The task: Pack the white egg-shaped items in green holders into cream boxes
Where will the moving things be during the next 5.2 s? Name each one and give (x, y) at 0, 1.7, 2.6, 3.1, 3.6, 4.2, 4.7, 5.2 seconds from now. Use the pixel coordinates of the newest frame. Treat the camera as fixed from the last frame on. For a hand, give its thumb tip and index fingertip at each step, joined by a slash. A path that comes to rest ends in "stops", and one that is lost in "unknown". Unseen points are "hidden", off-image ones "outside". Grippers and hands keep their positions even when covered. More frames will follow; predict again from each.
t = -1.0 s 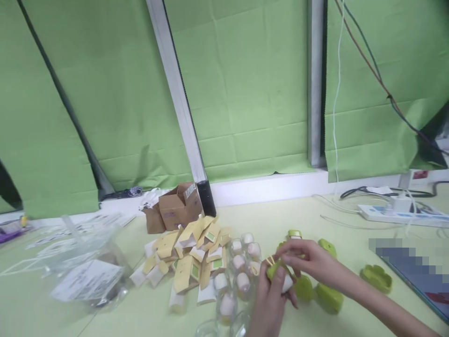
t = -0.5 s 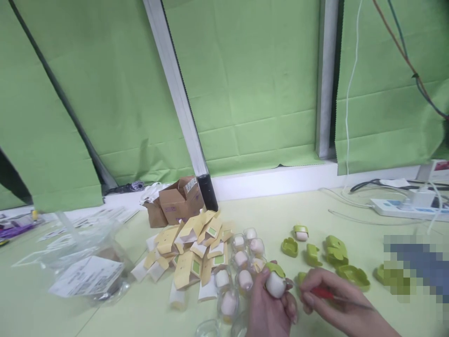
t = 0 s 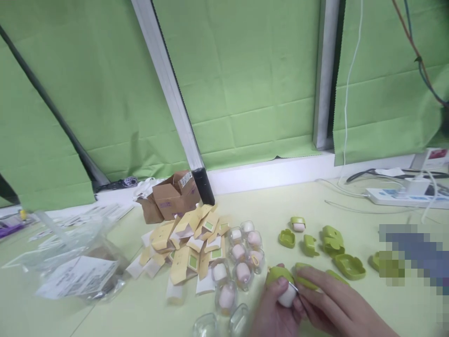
white egg-shaped item: (287, 295) (259, 324) hidden hidden (275, 267) stops
green square holder: (278, 276) (302, 282) (300, 289) (299, 281) (305, 274) stops
green square holder: (298, 221) (298, 221) (298, 221) (298, 221) (298, 221) (293, 218) (278, 261) (281, 264)
pinkish egg-shaped item: (299, 227) (299, 227) (299, 227) (299, 227) (299, 227) (294, 224) (282, 275) (286, 282)
clear plastic cup: (239, 320) (260, 328) (276, 285) (278, 289) (280, 292) hidden hidden hidden
small red screwdriver: (302, 296) (339, 293) (348, 324) (334, 299) (375, 303) (363, 286) (351, 268) (335, 308)
small yellow ring pin: hidden (310, 270) hidden hidden (277, 264) stops
left hand: (285, 279)/(284, 270) (268, 333)/(258, 291) (304, 292)/(310, 298) (297, 290)/(287, 289) (288, 305)/(278, 270) (292, 271)/(274, 243) (280, 266)/(279, 261) (284, 264)/(290, 272)
right hand: (306, 315)/(291, 294) (306, 284)/(297, 274) (309, 287)/(313, 302) (300, 295)/(290, 265) (361, 303)/(332, 276) (287, 219)/(293, 222) (337, 238)/(321, 274) (316, 299)/(307, 304)

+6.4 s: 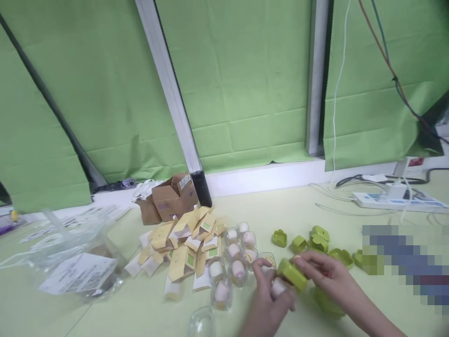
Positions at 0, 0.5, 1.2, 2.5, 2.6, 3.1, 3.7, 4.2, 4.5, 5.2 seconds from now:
white egg-shaped item: (267, 263) (267, 263) (267, 263) (267, 263) (267, 263) (279, 255) (291, 247) (305, 247) (350, 279) (345, 295)
green square holder: (292, 274) (287, 277) (293, 291) (316, 257) stops
large green square holder: (328, 301) (328, 301) (328, 301) (328, 301) (328, 301) (328, 301) (328, 301) (328, 301) (328, 301) (277, 246)
pinkish egg-shaped item: (280, 288) (271, 288) (275, 293) (266, 322) (277, 312) (281, 288) (267, 268) (267, 268) (267, 268) hidden
clear plastic cup: (267, 262) (267, 262) (267, 262) (267, 262) (267, 262) (267, 262) (290, 248) (278, 284) (288, 303) (288, 300)
clear plastic cup: (201, 323) (201, 323) (201, 323) (266, 325) (276, 315) (280, 290) (265, 269) (265, 269) (265, 269) hidden
small red screwdriver: hidden (326, 282) hidden (338, 214) (339, 215) (348, 221) stops
small yellow ring pin: (269, 260) (269, 260) (269, 260) (269, 260) (269, 260) (280, 260) (296, 259) (307, 251) (314, 245) (329, 234)
left hand: (295, 292)/(279, 271) (288, 283)/(291, 292) (297, 297)/(286, 293) outside/(266, 304) outside/(275, 296) (290, 316)/(280, 280) (288, 277)/(261, 241) (283, 292)/(272, 263) (301, 329)/(289, 293) (270, 246)/(275, 238)
right hand: (292, 263)/(290, 270) (294, 273)/(297, 283) (293, 288)/(283, 272) (334, 205)/(334, 200) (334, 208)/(334, 203) (290, 252)/(281, 246) (296, 239)/(282, 242) (301, 244)/(295, 249) (341, 283)/(338, 273) (318, 235)/(305, 226)

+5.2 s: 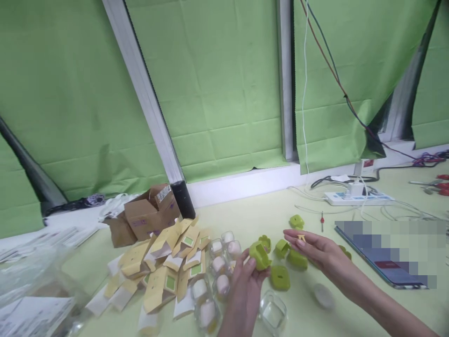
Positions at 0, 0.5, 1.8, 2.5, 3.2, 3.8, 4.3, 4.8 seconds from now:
white egg-shaped item: (323, 296) hidden hidden hidden (318, 284) (267, 270) (269, 281) (272, 289)
large green square holder: (260, 256) (268, 262) (273, 267) (274, 282) (255, 259) (265, 284) (263, 288) (266, 294)
small yellow ring pin: (302, 239) (273, 257) hidden (259, 279) hidden hidden hidden hidden
left hand: (253, 256)/(258, 247) (261, 263)/(269, 261) (269, 270)/(269, 269) (266, 271)/(264, 274) (248, 260)/(252, 251) (261, 265)/(273, 268) (263, 268)/(271, 265) (263, 271)/(272, 273)
right hand: (296, 239)/(285, 230) (268, 257)/(270, 259) (278, 264)/(278, 273) (274, 294)/(272, 271) (324, 295)/(308, 275) (270, 279)/(261, 261) (272, 290)/(256, 269) (279, 297)/(257, 281)

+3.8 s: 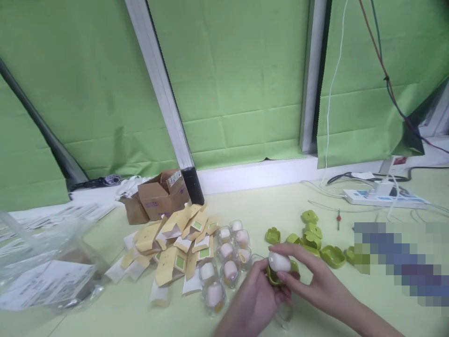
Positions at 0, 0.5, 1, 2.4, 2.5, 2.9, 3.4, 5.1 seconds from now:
white egg-shaped item: (279, 263) (281, 274) (283, 282) (272, 270) (273, 270) (278, 279) (277, 272) hidden
large green square holder: (275, 276) (273, 279) (276, 286) (267, 264) (267, 263) (272, 274) (272, 268) hidden
left hand: (272, 257)/(285, 261) (274, 260)/(283, 258) (273, 263)/(284, 267) (279, 265)/(273, 256) (280, 266)/(272, 257) (292, 280)/(282, 275) (282, 268)/(280, 268) (191, 207)/(187, 202)
right hand: (281, 272)/(272, 253) (283, 283)/(267, 261) (290, 291)/(267, 273) (286, 285)/(275, 260) (287, 284)/(280, 271) (291, 291)/(292, 288) (289, 284)/(294, 286) unknown

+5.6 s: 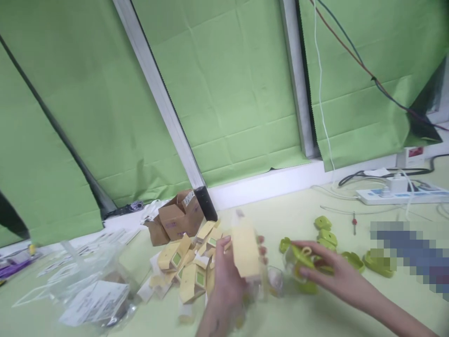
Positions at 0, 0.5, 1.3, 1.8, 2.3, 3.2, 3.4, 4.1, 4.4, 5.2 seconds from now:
large green square holder: (300, 259) (315, 241) hidden hidden hidden hidden hidden hidden hidden hidden
clear plastic cup: (295, 267) (305, 244) hidden hidden hidden hidden hidden hidden hidden hidden
cream box with green label: (246, 249) (292, 294) (284, 257) (286, 260) (287, 266) (295, 276) (295, 276) (298, 277) (301, 283) (283, 216)
small yellow ring pin: (307, 252) (324, 236) hidden hidden hidden hidden hidden hidden hidden hidden
left hand: (233, 234)/(252, 235) (277, 260)/(300, 269) (283, 274)/(242, 247) unknown
right hand: (302, 269)/(293, 246) (315, 244)/(310, 231) (309, 246)/(299, 235) (311, 241)/(300, 241) (310, 244)/(299, 246) (307, 255)/(297, 249) (302, 260)/(296, 263) (302, 259)/(292, 258) (297, 259)/(289, 263) (278, 206)/(277, 202)

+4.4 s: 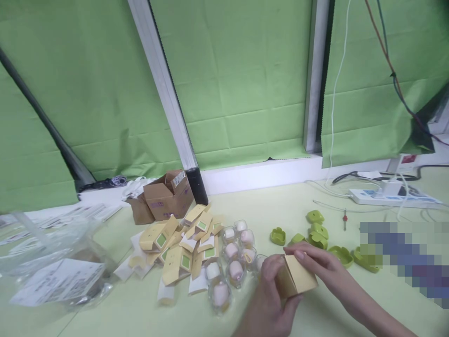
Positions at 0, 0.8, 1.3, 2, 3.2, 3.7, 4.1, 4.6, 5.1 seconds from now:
green square holder: (296, 274) (296, 274) (296, 274) hidden (275, 258) (289, 265) (293, 271) (297, 268) (300, 286)
cream box with green label: (295, 275) (277, 207) stops
pinkish egg-shaped item: (221, 295) (221, 295) (252, 308) (308, 263) (313, 257) (321, 269) (316, 277) (322, 270) (326, 286)
clear plastic cup: (221, 298) (221, 298) (252, 309) (253, 284) hidden hidden hidden hidden (279, 310)
small yellow ring pin: hidden (223, 311) (256, 287) (294, 259) hidden (294, 258) (296, 265) (299, 275) hidden
left hand: (295, 298)/(284, 262) (230, 304)/(218, 282) (242, 320)/(241, 284) (256, 290)/(248, 266) (267, 246)/(278, 247) (277, 257)/(286, 256) (286, 264)/(297, 271) (291, 265)/(297, 271) (297, 275)/(287, 282)
right hand: (295, 251)/(284, 254) (273, 196)/(272, 192) (275, 269)/(260, 266) (298, 253)/(295, 245) (294, 255)/(292, 258) (296, 265)/(289, 253) (298, 274)/(287, 270) (299, 272)/(295, 275) (299, 309)/(287, 270)

